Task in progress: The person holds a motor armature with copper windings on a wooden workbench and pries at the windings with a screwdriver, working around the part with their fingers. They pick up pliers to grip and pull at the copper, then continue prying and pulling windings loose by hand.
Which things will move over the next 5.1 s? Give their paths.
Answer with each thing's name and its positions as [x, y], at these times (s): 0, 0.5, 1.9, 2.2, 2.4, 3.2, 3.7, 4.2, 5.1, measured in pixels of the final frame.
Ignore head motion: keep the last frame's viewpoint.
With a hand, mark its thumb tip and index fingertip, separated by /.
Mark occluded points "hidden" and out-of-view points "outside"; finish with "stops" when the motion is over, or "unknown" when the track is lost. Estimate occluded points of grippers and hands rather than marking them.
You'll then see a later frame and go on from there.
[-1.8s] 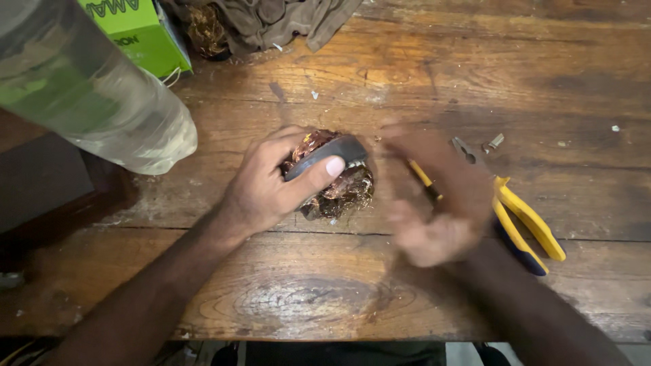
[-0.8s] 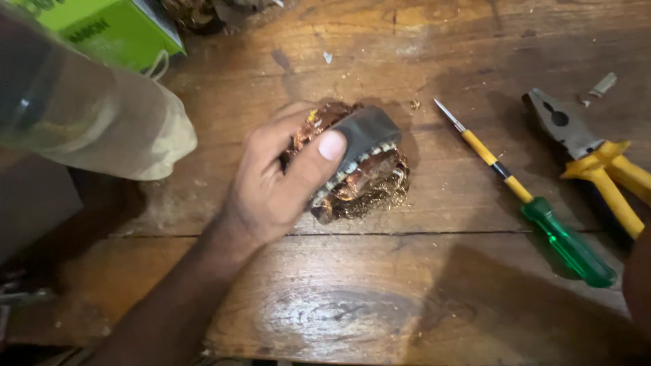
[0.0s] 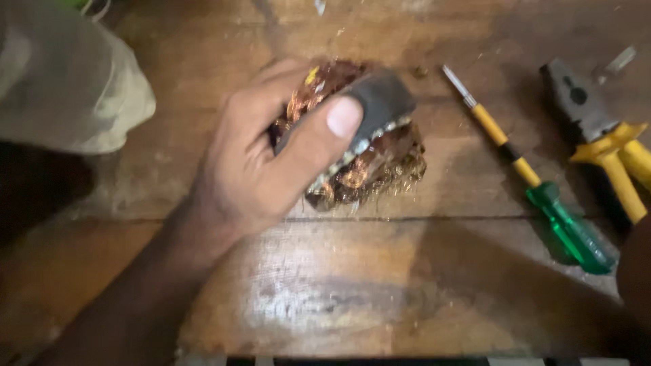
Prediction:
left hand: [350, 120]/[361, 113] [341, 125]/[345, 125] [341, 124]/[348, 147] [347, 112]/[352, 140] [340, 109]/[340, 150] [338, 109]/[345, 140] [325, 108]/[338, 160] [328, 99]/[342, 159] [369, 189]/[370, 167]
right hand: [499, 197]/[570, 149] [470, 188]/[516, 159] [390, 183]/[388, 45] [381, 178]/[404, 59] [391, 171]/[403, 42] [366, 221]/[390, 205] [390, 171]/[430, 89] [402, 176]/[419, 104] [410, 170]/[420, 105]

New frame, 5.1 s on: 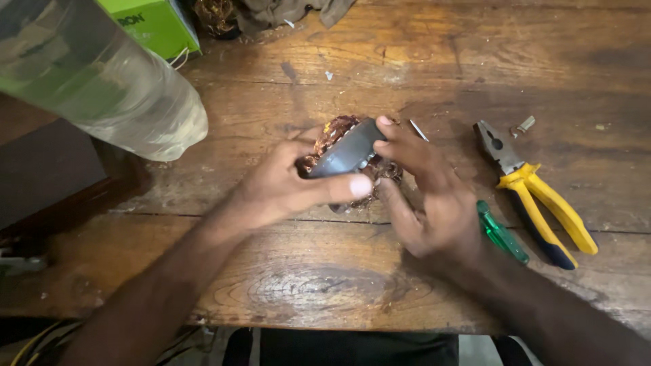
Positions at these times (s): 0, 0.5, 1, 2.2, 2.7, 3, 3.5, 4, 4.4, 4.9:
motor armature with copper windings: [349, 161] [347, 160] [346, 159] [350, 162] [344, 168] [342, 169] [336, 170] [339, 169] [334, 157] [345, 175]
left hand: [356, 188]/[357, 179] [360, 205]/[356, 180] [354, 178]/[359, 145] [352, 175]/[332, 159] [351, 185]/[339, 127] [349, 181]/[333, 143] [346, 181]/[318, 156] [350, 172]/[311, 159] [324, 135]/[336, 133] [346, 196]/[360, 175]
right hand: [381, 181]/[384, 142] [378, 184]/[382, 144] [376, 179]/[398, 130] [376, 184]/[383, 121] [421, 140]/[418, 105] [373, 225]/[380, 208] [325, 225]/[354, 172] [324, 229]/[329, 177] [370, 194]/[381, 182] [364, 211]/[391, 149]

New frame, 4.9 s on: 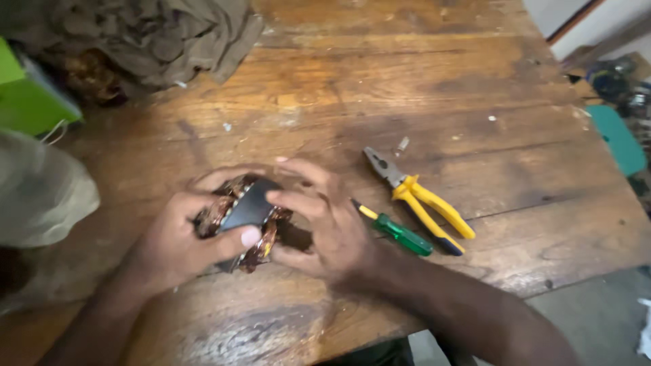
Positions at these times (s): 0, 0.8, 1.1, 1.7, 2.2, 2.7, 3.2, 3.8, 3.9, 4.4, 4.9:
yellow-handled pliers: [406, 189] [406, 189] [406, 189] [406, 189] [406, 189] [406, 189] [406, 189] [462, 181] [457, 216] [305, 293] [294, 274]
left hand: [250, 238]/[262, 215] [251, 235]/[252, 210] [262, 234]/[252, 213] [244, 226]/[255, 207] [240, 220]/[252, 209] [242, 223]/[257, 214] [242, 224]/[250, 218] [240, 230]/[253, 222] [237, 230]/[254, 219] [233, 240]/[251, 220] [236, 243]/[255, 221]
right hand: [270, 248]/[274, 188] [268, 218]/[250, 160] [282, 204]/[268, 171] [280, 219]/[275, 178] [279, 302]/[269, 268] outside [397, 200]/[427, 196] [460, 217]/[467, 223] [457, 258]/[449, 262] [330, 316]/[301, 334] [321, 292]/[291, 312]

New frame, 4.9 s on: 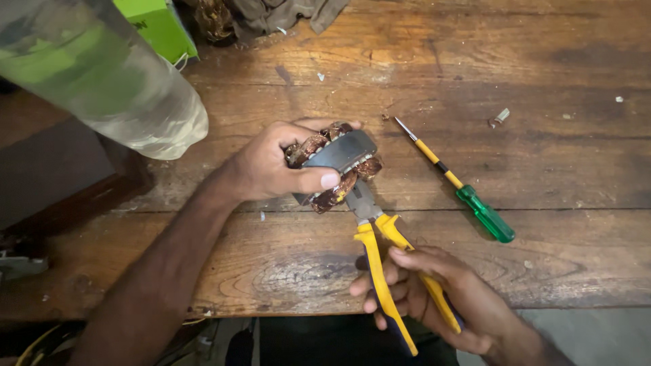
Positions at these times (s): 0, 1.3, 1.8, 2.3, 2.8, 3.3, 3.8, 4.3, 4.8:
yellow-handled pliers: [376, 228] [382, 203] [366, 197] [391, 229] [376, 215] [364, 213] [368, 207] [371, 201] [510, 170]
left hand: [332, 185]/[348, 169] [350, 156]/[346, 168] [338, 155]/[338, 160] [328, 163]/[341, 158] [326, 177]/[336, 158] [334, 187]/[346, 170] [336, 177]/[351, 165] [333, 160]/[344, 157] [321, 172]/[335, 155]
right hand: [402, 250]/[367, 264] [402, 231]/[415, 218] [365, 234]/[374, 237] [415, 257]/[381, 250] [394, 222]/[358, 245] [377, 217]/[353, 243] [377, 249]/[380, 232] [379, 236]/[387, 226] [498, 203]/[503, 179]

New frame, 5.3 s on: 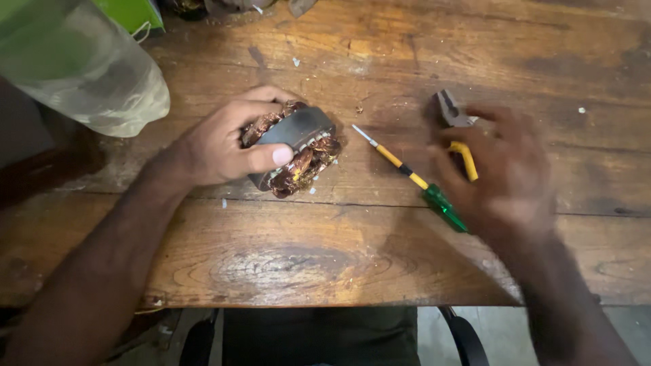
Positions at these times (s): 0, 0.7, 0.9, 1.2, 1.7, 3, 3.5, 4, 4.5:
left hand: [283, 161]/[300, 141] [273, 164]/[282, 141] [275, 165]/[283, 144] [283, 181]/[291, 137] [290, 179]/[286, 130] [286, 177]/[264, 166] [296, 175]/[290, 160] [305, 168]/[280, 158] [301, 178]/[278, 165]
right hand: [429, 161]/[448, 144] [307, 206]/[305, 177] [307, 200]/[304, 175] [310, 200]/[306, 176] [309, 201]/[310, 183] [303, 202]/[304, 181] [312, 204]/[311, 180] [314, 202]/[304, 171] [311, 200]/[315, 183]

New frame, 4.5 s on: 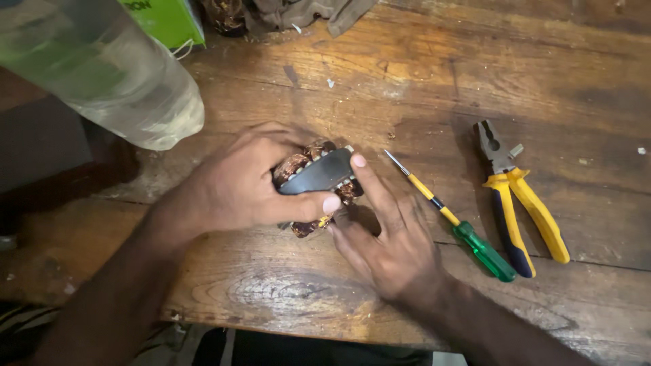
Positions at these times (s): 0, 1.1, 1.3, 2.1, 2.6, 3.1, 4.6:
motor armature with copper windings: [318, 183] [314, 187] [318, 187] [325, 188] [329, 185] [323, 188] [333, 186]
left hand: [326, 212]/[304, 194] [316, 222]/[312, 192] [317, 221]/[315, 183] [331, 219]/[326, 185] [339, 219]/[342, 200] [327, 222]/[327, 181] [303, 217]/[289, 186]
right hand: [335, 232]/[340, 216] [333, 233]/[338, 214] [338, 231]/[334, 209] [346, 229]/[333, 214] [345, 224]/[328, 204] [342, 235]/[337, 211] [375, 208]/[364, 177]

